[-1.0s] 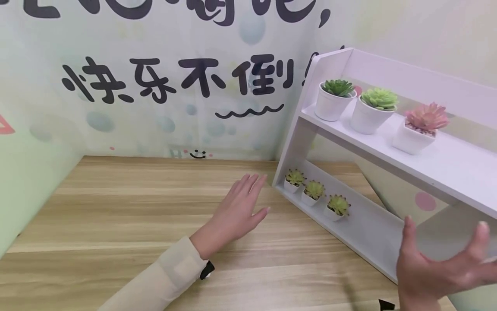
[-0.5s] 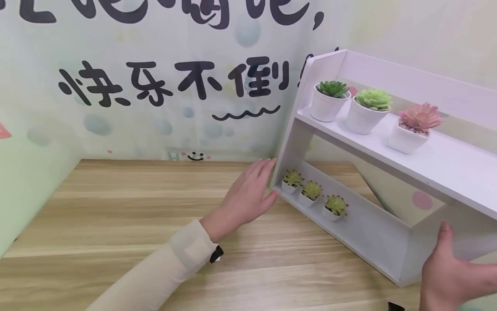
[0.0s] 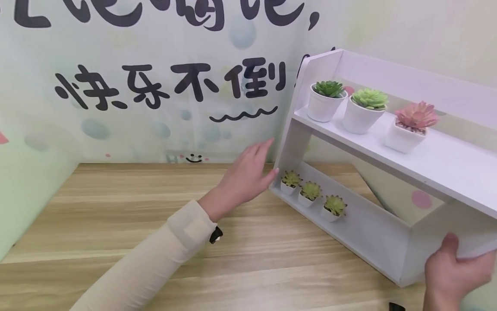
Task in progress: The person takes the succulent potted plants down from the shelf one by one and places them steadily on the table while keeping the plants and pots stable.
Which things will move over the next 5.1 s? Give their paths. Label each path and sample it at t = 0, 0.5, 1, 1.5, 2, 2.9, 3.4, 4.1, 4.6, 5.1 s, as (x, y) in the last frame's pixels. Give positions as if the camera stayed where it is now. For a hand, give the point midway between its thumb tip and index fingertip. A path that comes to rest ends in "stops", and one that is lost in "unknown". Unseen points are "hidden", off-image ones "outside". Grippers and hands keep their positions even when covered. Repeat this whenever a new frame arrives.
left hand: (274, 155) (289, 133) (308, 113) (323, 97) (327, 95) (327, 106) (327, 107) (327, 109) (328, 112) (329, 114)

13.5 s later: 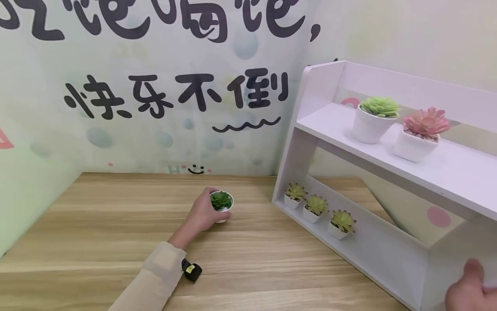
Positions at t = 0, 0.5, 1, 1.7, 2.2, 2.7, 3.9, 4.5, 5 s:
left hand: (224, 201) (224, 202) (227, 198) (234, 169) (266, 154) (317, 150) (374, 112) (377, 111) (373, 126)

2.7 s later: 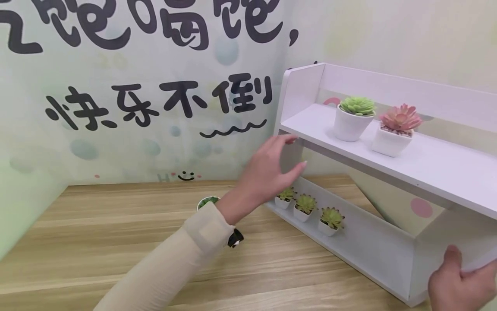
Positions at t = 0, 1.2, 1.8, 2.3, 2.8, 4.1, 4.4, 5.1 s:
light green succulent in round white pot: (353, 117) (353, 117) (356, 115) (355, 117) (352, 119) (338, 130) (334, 134) (320, 148)
left hand: (300, 151) (352, 111) (355, 110) (353, 125) (351, 127) (343, 135) (338, 139) (324, 152)
right hand: (475, 242) (469, 245) (473, 243) (470, 244) (467, 246) (457, 245) (457, 244) (462, 247)

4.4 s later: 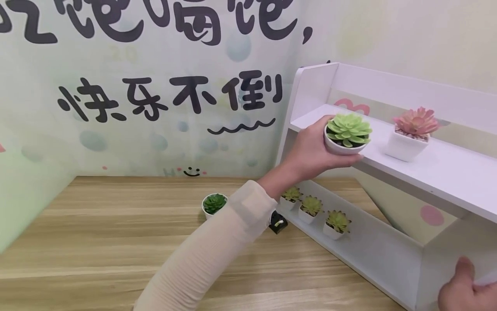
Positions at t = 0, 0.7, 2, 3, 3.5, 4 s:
light green succulent in round white pot: (346, 135) (330, 149) (288, 187) (268, 197) (259, 197) (253, 200)
left hand: (350, 140) (335, 153) (294, 187) (273, 197) (263, 196) (256, 199)

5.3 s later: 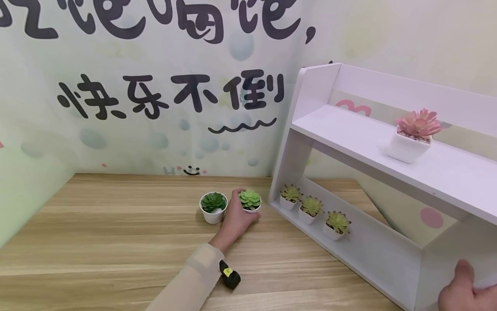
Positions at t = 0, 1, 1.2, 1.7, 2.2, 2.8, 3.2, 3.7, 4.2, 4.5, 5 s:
left hand: (251, 202) (251, 193) (252, 190) (260, 183) (278, 166) (328, 141) (366, 135) (395, 132) (412, 133) (417, 137) (414, 145)
right hand: (475, 258) (483, 260) (486, 260) (483, 259) (478, 257) stops

